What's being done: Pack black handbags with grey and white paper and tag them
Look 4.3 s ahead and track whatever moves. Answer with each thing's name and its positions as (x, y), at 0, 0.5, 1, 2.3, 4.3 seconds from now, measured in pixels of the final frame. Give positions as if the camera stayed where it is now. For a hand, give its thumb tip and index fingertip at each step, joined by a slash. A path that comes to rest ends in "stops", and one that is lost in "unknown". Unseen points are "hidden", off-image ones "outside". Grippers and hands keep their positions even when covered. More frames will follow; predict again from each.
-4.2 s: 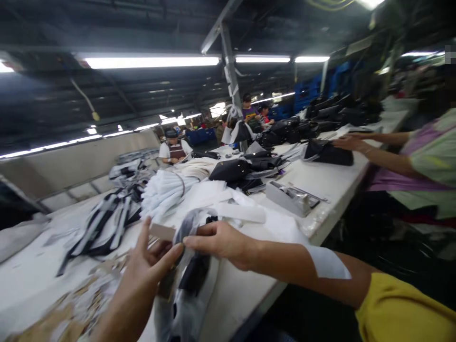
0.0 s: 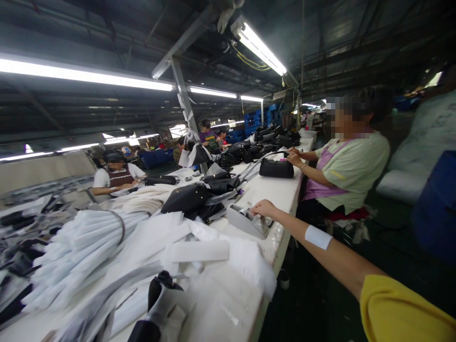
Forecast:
right hand: (249, 208)/(251, 210) (265, 219)/(267, 223) (226, 255)/(224, 258) outside outside

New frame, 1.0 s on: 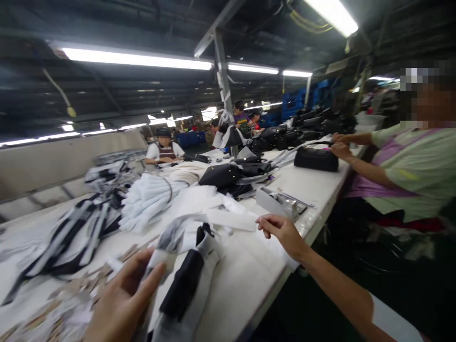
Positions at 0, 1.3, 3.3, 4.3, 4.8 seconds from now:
black handbag wrapped in grey and white paper: hidden outside (181, 305) (177, 295) (177, 295)
small paper wrapping strip: hidden (173, 267) (179, 269) (175, 245) (175, 245)
right hand: (260, 222)/(256, 225) (171, 282)/(188, 283) (177, 272)/(173, 248) (205, 292)/(203, 271) unknown

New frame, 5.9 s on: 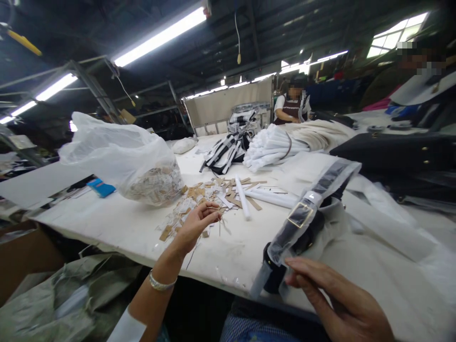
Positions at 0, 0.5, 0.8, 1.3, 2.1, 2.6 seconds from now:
brown and white hang tag with string: (226, 260) (258, 268) (361, 278) (430, 304) outside (358, 270)
left hand: (220, 212)/(219, 208) (263, 212)/(271, 204) (313, 258)/(312, 234) (345, 209)/(335, 211) (409, 214)/(416, 215) (301, 222)/(303, 216)
right hand: (300, 283)/(289, 266) (282, 251)/(282, 227) (342, 250)/(340, 219) (362, 260)/(359, 218) (370, 265)/(368, 220) (341, 256)/(329, 260)

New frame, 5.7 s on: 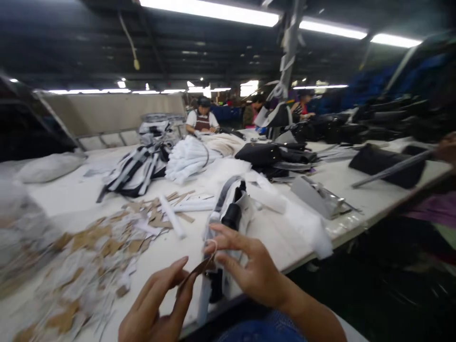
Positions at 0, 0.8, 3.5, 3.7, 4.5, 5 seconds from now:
brown and white hang tag with string: (199, 270) (238, 328) hidden hidden hidden hidden
black handbag with gold clasp: (259, 155) (259, 155) (259, 155) (256, 151) (266, 114) (220, 237)
right hand: (219, 257)/(207, 243) (215, 251)/(196, 253) (274, 157)/(275, 150) (267, 153)/(267, 143) (282, 111)/(287, 110) (262, 230)/(249, 225)

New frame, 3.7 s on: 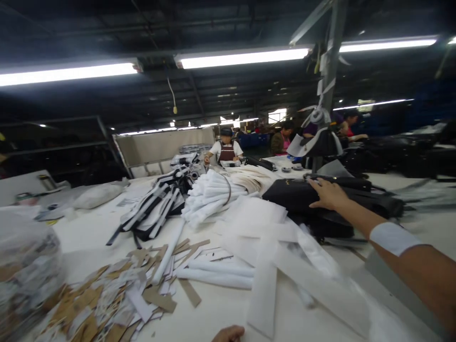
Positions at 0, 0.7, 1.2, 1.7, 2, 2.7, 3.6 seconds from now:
black handbag with gold clasp: (294, 194) (310, 151) outside outside outside outside outside
right hand: (312, 198)/(310, 183) (341, 148)/(349, 145) outside outside outside outside (261, 259)/(257, 252)

